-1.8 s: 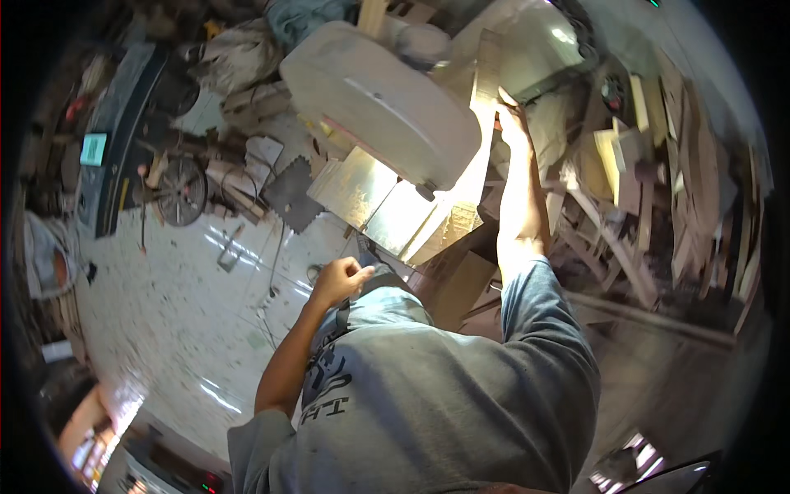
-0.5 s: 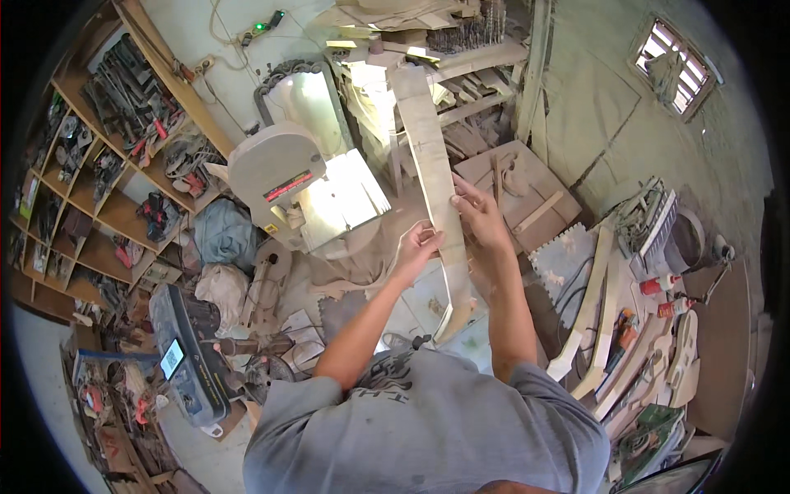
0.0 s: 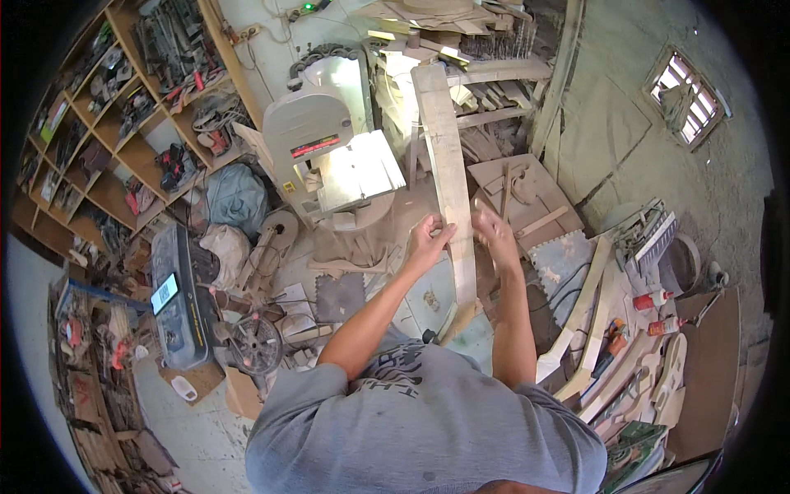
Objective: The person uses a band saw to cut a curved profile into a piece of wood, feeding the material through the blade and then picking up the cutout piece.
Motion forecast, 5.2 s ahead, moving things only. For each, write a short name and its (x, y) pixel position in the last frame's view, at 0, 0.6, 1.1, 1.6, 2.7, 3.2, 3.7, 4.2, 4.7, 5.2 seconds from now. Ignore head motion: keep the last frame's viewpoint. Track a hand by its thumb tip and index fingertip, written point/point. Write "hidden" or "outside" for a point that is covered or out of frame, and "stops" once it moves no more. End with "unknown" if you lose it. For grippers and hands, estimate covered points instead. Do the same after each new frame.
long curved wooden piece: (453, 204) (434, 229) (416, 263) (415, 279) (368, 247) (364, 233) stops
left hand: (453, 226)/(452, 220) (426, 225)/(427, 227) (396, 241)/(402, 239) (388, 250)/(395, 248) (342, 229)/(336, 227) (348, 198)/(334, 182) stops
right hand: (479, 219)/(478, 204) (468, 326)/(471, 310) (467, 336)/(467, 319) (461, 341)/(462, 323) (396, 328)/(401, 321) (387, 312)/(392, 305) (384, 301)/(388, 294) (381, 292)/(385, 285) stops

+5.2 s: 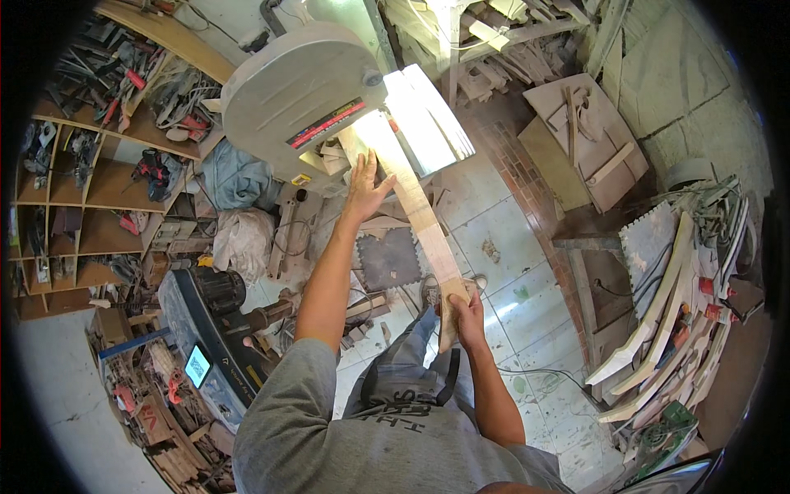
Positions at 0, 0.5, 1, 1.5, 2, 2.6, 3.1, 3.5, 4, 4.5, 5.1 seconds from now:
right hand: (452, 295)/(455, 283) (452, 294)/(455, 282) (453, 292)/(456, 280) (453, 291)/(456, 278) (453, 289)/(457, 275) (453, 287)/(457, 273) (453, 284)/(456, 271) (452, 283)/(456, 271) stops

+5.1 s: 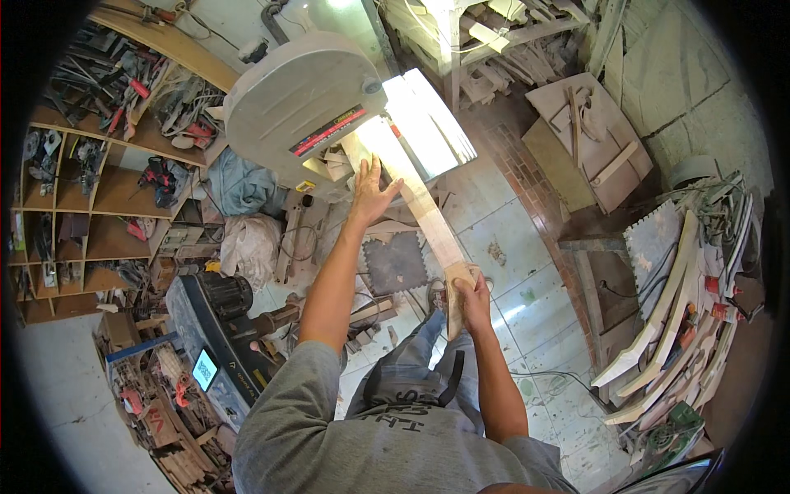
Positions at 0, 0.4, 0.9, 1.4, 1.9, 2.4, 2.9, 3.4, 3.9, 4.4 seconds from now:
right hand: (456, 282)/(460, 268) (456, 279)/(460, 266) (457, 277)/(460, 263) (455, 275)/(460, 261) (455, 275)/(459, 261) (454, 273)/(457, 261) (453, 271)/(457, 258) (452, 268)/(456, 256) stops

